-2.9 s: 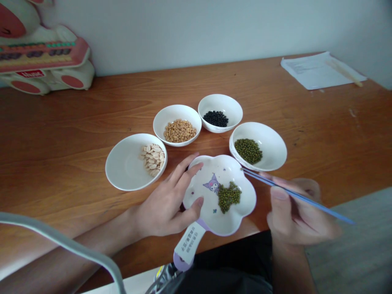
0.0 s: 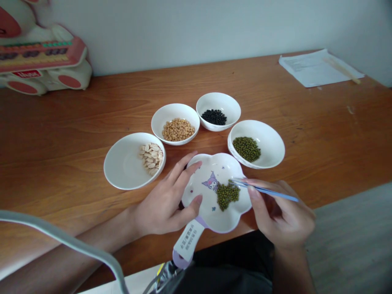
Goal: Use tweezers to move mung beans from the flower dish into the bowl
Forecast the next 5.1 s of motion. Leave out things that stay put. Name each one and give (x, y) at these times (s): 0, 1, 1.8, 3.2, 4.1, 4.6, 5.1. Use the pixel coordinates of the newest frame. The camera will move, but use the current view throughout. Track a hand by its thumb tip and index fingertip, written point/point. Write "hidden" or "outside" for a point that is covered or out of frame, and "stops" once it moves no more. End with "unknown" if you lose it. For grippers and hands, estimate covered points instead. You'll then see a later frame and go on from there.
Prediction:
blue tweezers: (265, 190) (261, 191) (258, 186) (312, 188) (252, 188) (252, 189) (316, 177)
right hand: (248, 189)/(246, 184) (245, 188)/(244, 183) (242, 184)/(239, 177) (275, 177)/(280, 167) (240, 187)/(236, 185) (240, 187)/(235, 185) (290, 173)/(291, 163)

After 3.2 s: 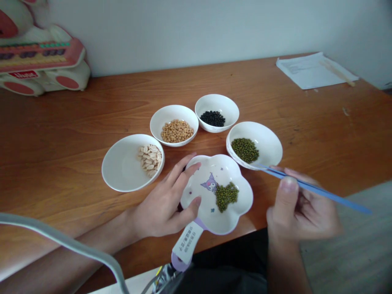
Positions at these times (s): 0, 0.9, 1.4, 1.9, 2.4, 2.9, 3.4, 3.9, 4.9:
blue tweezers: (310, 189) (250, 189) (251, 190) (313, 178) (267, 201) (261, 195) (263, 194) (265, 193) (255, 188)
right hand: (273, 178)/(278, 168) (239, 188)/(234, 186) (239, 188)/(234, 187) (287, 174)/(289, 164) (250, 195)/(248, 189) (247, 193)/(242, 187) unknown

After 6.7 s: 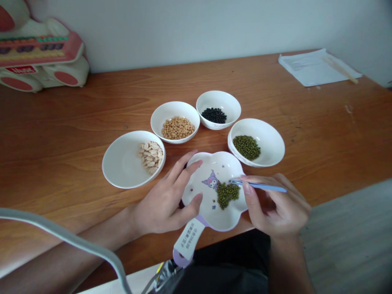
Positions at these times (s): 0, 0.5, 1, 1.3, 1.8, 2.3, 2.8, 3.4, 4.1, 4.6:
blue tweezers: (258, 185) (258, 185) (328, 180) (278, 204) (267, 197) (265, 194) (265, 192) (265, 190) (291, 193) (264, 194)
right hand: (245, 183)/(242, 183) (245, 183)/(242, 183) (288, 172)/(295, 160) (257, 197)/(257, 190) (251, 193)/(247, 188) (251, 192)/(247, 187) (251, 192)/(248, 186) (250, 189)/(246, 185) (259, 192)/(260, 184) (248, 194)/(247, 186)

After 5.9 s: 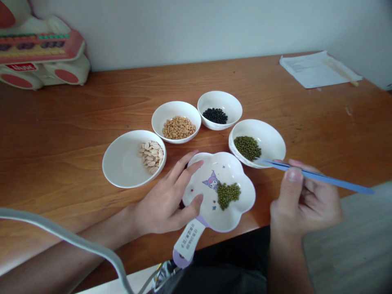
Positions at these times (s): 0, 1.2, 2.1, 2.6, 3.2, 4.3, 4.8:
blue tweezers: (314, 176) (256, 183) (324, 181) (252, 192) (247, 190) (250, 187) (247, 187)
right hand: (281, 170)/(286, 160) (244, 184)/(240, 181) (292, 175)/(296, 162) (237, 189)/(234, 187) (235, 188)/(232, 186) (238, 186)/(233, 183) (236, 185)/(231, 183)

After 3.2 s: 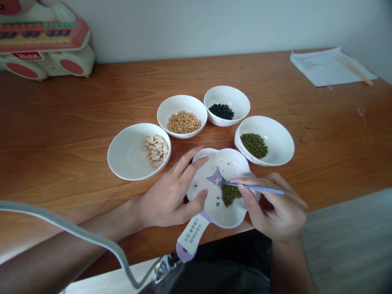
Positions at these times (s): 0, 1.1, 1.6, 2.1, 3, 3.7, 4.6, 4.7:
blue tweezers: (254, 187) (257, 184) (253, 184) (346, 191) (255, 189) (283, 187) (250, 204) (250, 204)
right hand: (240, 185)/(238, 182) (243, 183)/(239, 180) (241, 182)/(237, 180) (311, 177)/(320, 165) (242, 186)/(240, 184) (256, 183)/(255, 177) (237, 198)/(232, 197) (237, 198)/(233, 197)

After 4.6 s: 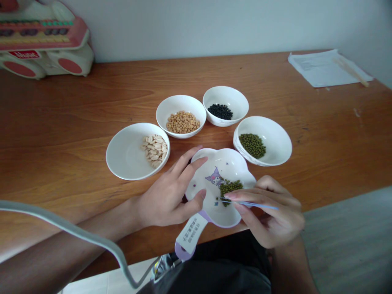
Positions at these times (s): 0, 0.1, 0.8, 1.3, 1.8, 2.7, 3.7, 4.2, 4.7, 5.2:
blue tweezers: (248, 203) (248, 203) (250, 204) (249, 205) (250, 206) (291, 192) (254, 185) (328, 176) (262, 189) (256, 187)
right hand: (235, 198)/(231, 197) (236, 197)/(231, 197) (238, 198)/(234, 199) (237, 199)/(233, 199) (238, 199)/(232, 199) (261, 184)/(261, 178) (241, 182)/(236, 179) (299, 171)/(302, 162) (245, 184)/(245, 181) (244, 183)/(242, 182)

